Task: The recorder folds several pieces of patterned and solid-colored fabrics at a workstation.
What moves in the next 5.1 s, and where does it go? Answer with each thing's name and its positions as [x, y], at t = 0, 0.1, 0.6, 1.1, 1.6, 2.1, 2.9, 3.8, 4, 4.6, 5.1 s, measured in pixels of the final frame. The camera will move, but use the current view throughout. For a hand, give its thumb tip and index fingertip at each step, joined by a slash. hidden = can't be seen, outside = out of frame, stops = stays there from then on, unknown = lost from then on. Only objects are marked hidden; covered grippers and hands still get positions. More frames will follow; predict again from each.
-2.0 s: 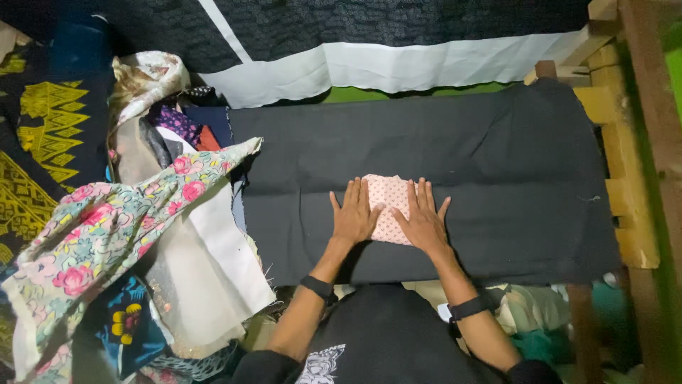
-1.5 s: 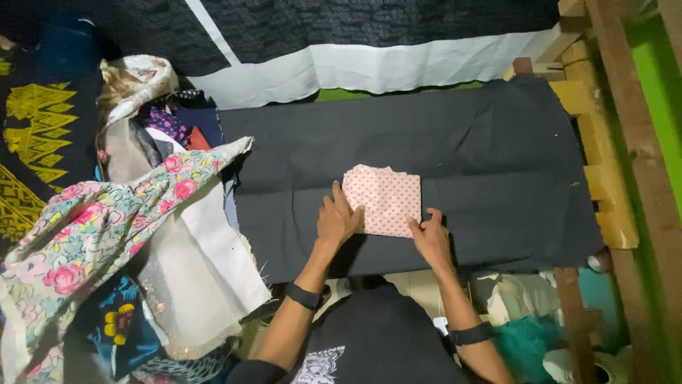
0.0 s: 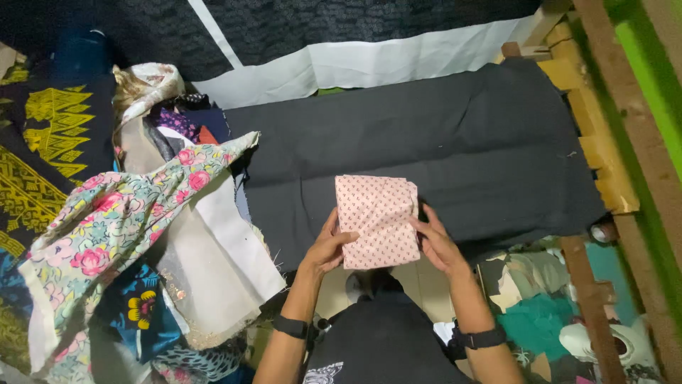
pink small-print folded fabric: [377, 221] [386, 220] [418, 217] [456, 207] outside outside outside outside outside outside hidden
left hand: [356, 235]/[351, 203] [363, 237]/[360, 199] [394, 228]/[395, 198] [420, 229]/[413, 183] [612, 241]/[611, 180] outside outside outside outside [562, 223]/[578, 167] [351, 305]/[346, 265]
right hand: [415, 220]/[414, 204] [420, 222]/[411, 207] [473, 215]/[442, 205] [476, 225]/[510, 201] outside outside outside outside outside [606, 242]/[661, 214] [374, 291]/[384, 259]

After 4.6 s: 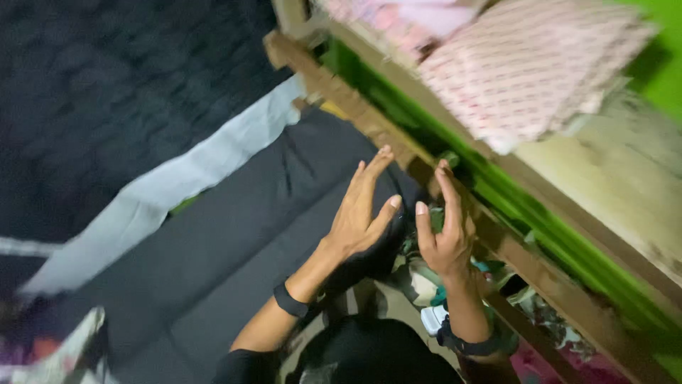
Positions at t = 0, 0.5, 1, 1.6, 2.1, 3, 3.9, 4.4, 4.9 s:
pastel fabric with pink roses: [62, 357] [62, 357] [62, 357] [62, 357] outside outside outside outside outside
left hand: [396, 199]/[387, 156] [284, 336]/[270, 302] outside outside outside outside outside outside outside
right hand: [424, 201]/[442, 169] [304, 314]/[302, 283] outside outside outside outside outside outside outside

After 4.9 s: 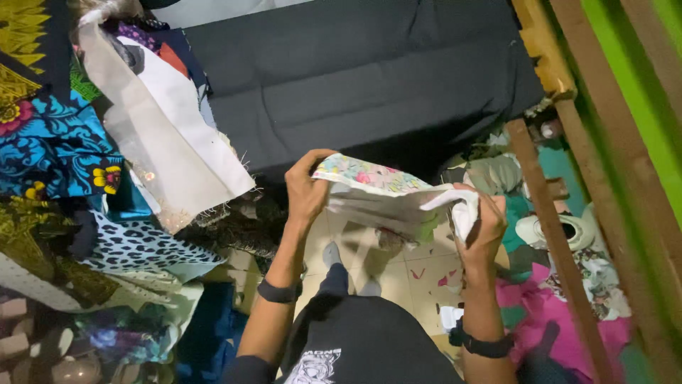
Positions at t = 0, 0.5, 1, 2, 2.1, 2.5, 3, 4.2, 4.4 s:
pastel fabric with pink roses: [392, 194] [293, 188] [366, 167] [405, 166] [396, 169] [399, 153] [406, 157] [381, 160] [370, 165]
left hand: [323, 165]/[330, 151] [355, 173]/[361, 155] [349, 189]/[348, 156] [370, 144]/[368, 142] [382, 143]/[380, 140] [384, 131]/[384, 123] [366, 204]/[364, 185] [374, 127]/[372, 136] [344, 122]/[344, 128]
right hand: [458, 204]/[457, 188] [370, 185]/[365, 152] [383, 149]/[375, 131] [422, 182]/[442, 129] [398, 188]/[421, 149] [391, 171]/[397, 168] [429, 144]/[433, 130] [399, 191]/[399, 180] [406, 170]/[404, 164]

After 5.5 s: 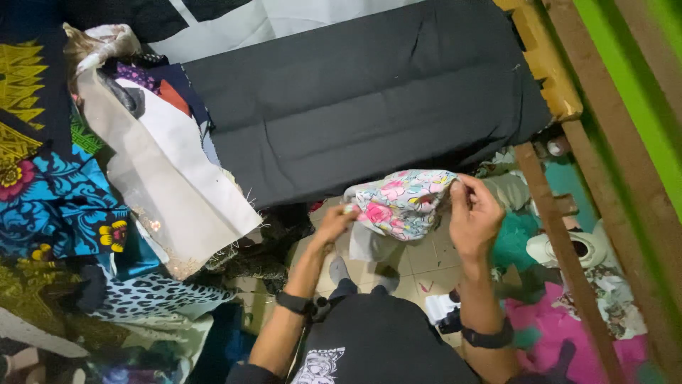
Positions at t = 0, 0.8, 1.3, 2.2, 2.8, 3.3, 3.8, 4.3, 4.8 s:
pastel fabric with pink roses: [396, 206] [355, 213] [372, 204] [375, 209] [386, 199] [379, 197] [369, 211] [351, 213] [330, 209]
left hand: [358, 213]/[361, 213] [237, 177]/[232, 176] [287, 191]/[287, 181] [356, 214]/[357, 206] [378, 208]/[377, 190] [371, 209]/[361, 189] [358, 197]/[367, 184] [279, 179]/[289, 165] [229, 168]/[239, 163]
right hand: [457, 184]/[456, 177] [460, 184]/[461, 181] [471, 186]/[471, 174] [405, 206]/[389, 199] [401, 198]/[390, 186] [399, 190]/[392, 177] [386, 193]/[383, 182] [407, 205]/[404, 197] [421, 222]/[410, 210]

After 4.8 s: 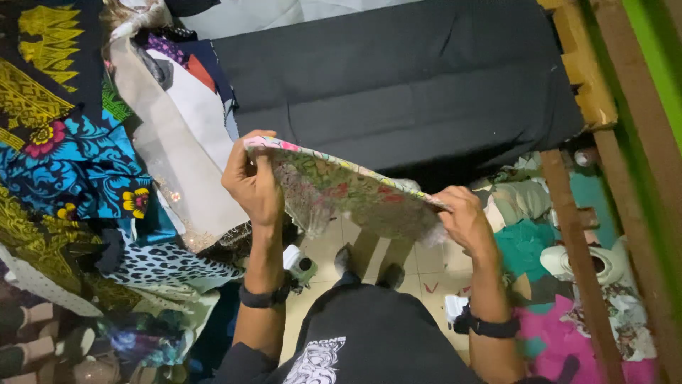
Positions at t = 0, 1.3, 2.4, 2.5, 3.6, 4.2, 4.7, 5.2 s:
pastel fabric with pink roses: [352, 192] [344, 201] [385, 182] [384, 183] [355, 202] [370, 197] [371, 192] [379, 152]
left hand: [260, 141]/[269, 137] [233, 168]/[237, 170] [387, 206]/[385, 195] [394, 220]/[385, 191] [306, 188]/[319, 170] [311, 185]/[314, 171] [316, 173]/[314, 160] [304, 159]/[310, 139]
right hand: [440, 214]/[430, 201] [441, 211]/[442, 220] [396, 200]/[395, 193] [397, 197]/[396, 191] [428, 209]/[417, 194] [418, 204]/[428, 202] [438, 175]/[440, 171] [442, 171]/[443, 162]

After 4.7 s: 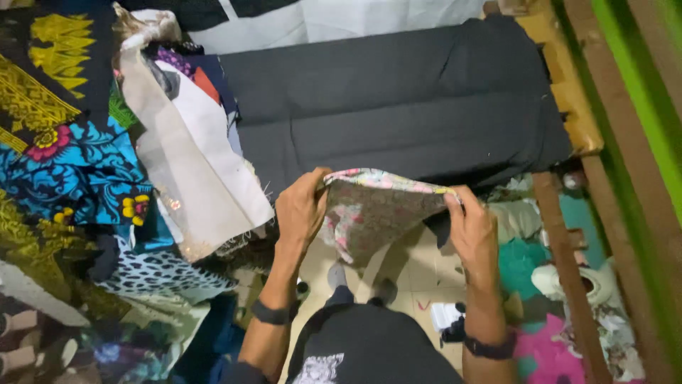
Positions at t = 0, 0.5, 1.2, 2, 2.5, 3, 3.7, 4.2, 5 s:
pastel fabric with pink roses: [378, 206] [389, 167] [377, 143] [367, 137] [367, 137] [366, 136] [369, 139] [373, 148] [371, 156]
left hand: [329, 184]/[328, 171] [318, 169]/[326, 150] [332, 71]/[330, 71] [344, 80]/[333, 68] [329, 152]/[330, 150] [307, 215]/[295, 206] [328, 218]/[322, 216] [332, 239]/[323, 238] [357, 234]/[357, 226]
right hand: [449, 193]/[450, 189] [453, 190]/[454, 182] [421, 81]/[420, 84] [397, 91]/[405, 70] [380, 147]/[380, 139] [391, 210]/[396, 204] [354, 236]/[358, 226] [350, 247]/[351, 236] [366, 249]/[359, 242]

